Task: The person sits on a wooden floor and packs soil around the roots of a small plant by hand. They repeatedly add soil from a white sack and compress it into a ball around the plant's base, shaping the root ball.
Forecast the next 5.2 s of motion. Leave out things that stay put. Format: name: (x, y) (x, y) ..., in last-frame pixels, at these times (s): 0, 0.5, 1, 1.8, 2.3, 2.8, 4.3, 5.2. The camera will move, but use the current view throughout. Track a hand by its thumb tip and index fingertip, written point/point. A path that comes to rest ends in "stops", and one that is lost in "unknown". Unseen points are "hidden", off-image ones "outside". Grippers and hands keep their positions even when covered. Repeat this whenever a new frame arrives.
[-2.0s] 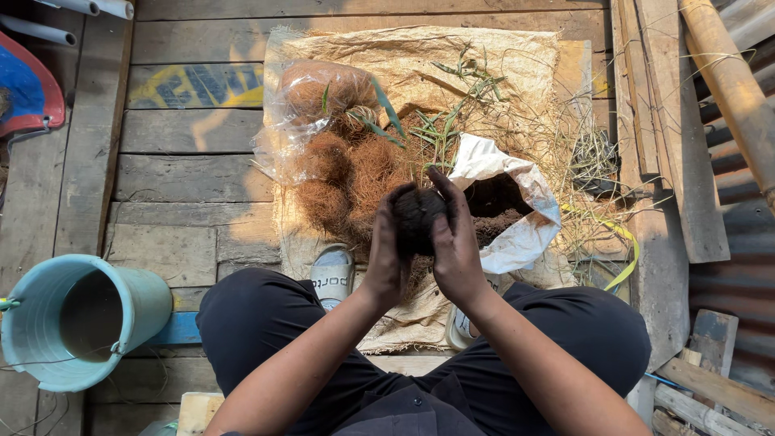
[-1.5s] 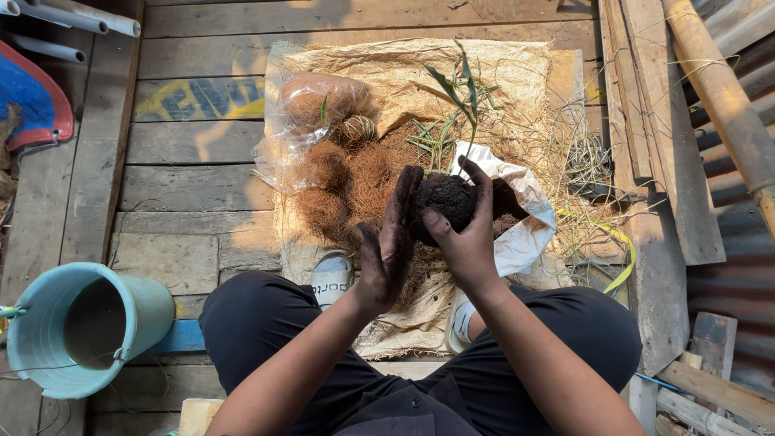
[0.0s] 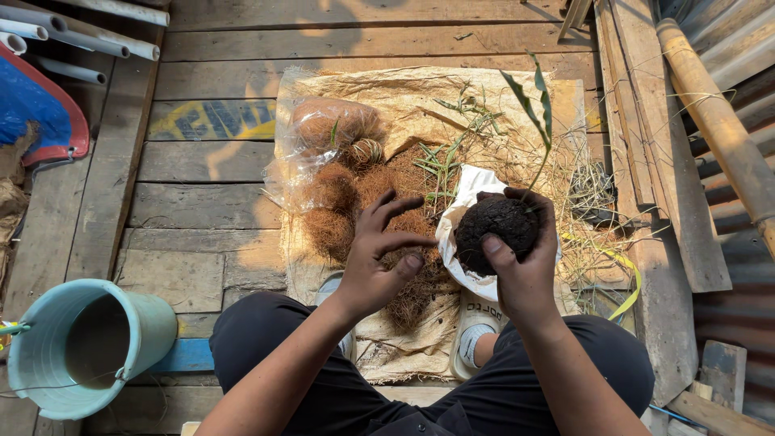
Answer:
small plant with dark soil root ball: (496, 233) (464, 252) (443, 259) (430, 255) (431, 255) (425, 236) (426, 237) (423, 244)
left hand: (422, 256)/(421, 238) (456, 303)/(444, 232) (448, 292)/(440, 240) (438, 275)/(425, 247) (441, 282)/(431, 246) (441, 269)/(428, 225) (435, 279)/(415, 210) (433, 274)/(422, 216)
right hand: (487, 235)/(510, 194) (455, 261)/(467, 210) (452, 272)/(466, 194) (448, 260)/(438, 222) (428, 279)/(433, 221) (451, 252)/(444, 205) (459, 227)/(435, 214) (450, 240)/(434, 213)

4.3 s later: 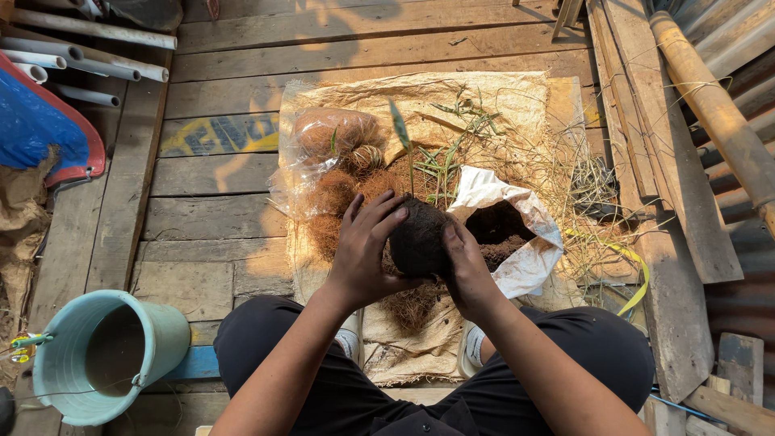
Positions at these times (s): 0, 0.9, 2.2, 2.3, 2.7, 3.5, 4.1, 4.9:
small plant with dark soil root ball: (419, 239) (416, 246) (423, 253) (426, 253) (428, 251) (438, 232) (423, 252) (432, 219)
left hand: (430, 280)/(404, 212) (428, 275)/(412, 218) (433, 292)/(420, 226) (437, 289)/(423, 227) (447, 299)/(424, 226) (440, 287)/(410, 207) (374, 230)/(416, 224) (388, 223)/(413, 186)
right hand: (450, 228)/(429, 217) (442, 241)/(427, 217) (459, 243)/(434, 220) (469, 240)/(436, 219) (474, 229)/(435, 216) (455, 227)/(451, 202) (462, 211)/(425, 202) (441, 215)/(437, 195)

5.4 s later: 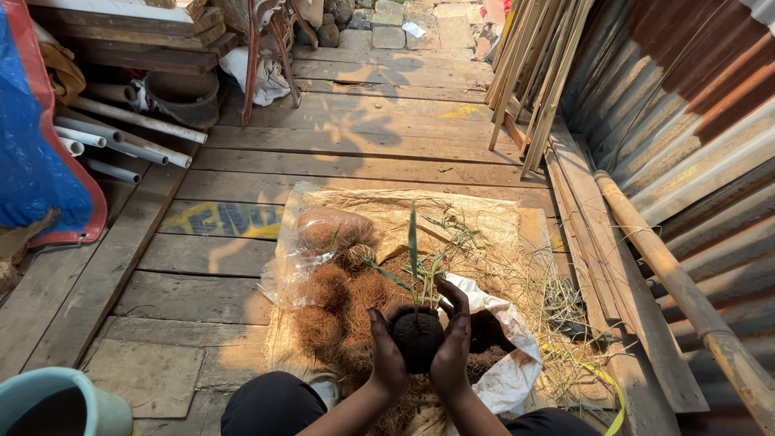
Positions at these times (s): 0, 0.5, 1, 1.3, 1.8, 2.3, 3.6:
small plant with dark soil root ball: (417, 338) (408, 333) (397, 301) (404, 312) (394, 310) (396, 288) (392, 314)
left hand: (373, 309)/(417, 308) (351, 300)/(384, 265) (349, 281)/(391, 268) (351, 277)/(403, 277) (339, 270)/(371, 251) (354, 260)/(397, 256) (366, 261)/(410, 284)
right hand: (463, 316)/(445, 284) (444, 310)/(404, 300) (443, 301)/(418, 258) (460, 276)/(425, 239) (413, 281)/(391, 280) (449, 274)/(430, 260) (410, 322)/(423, 255)

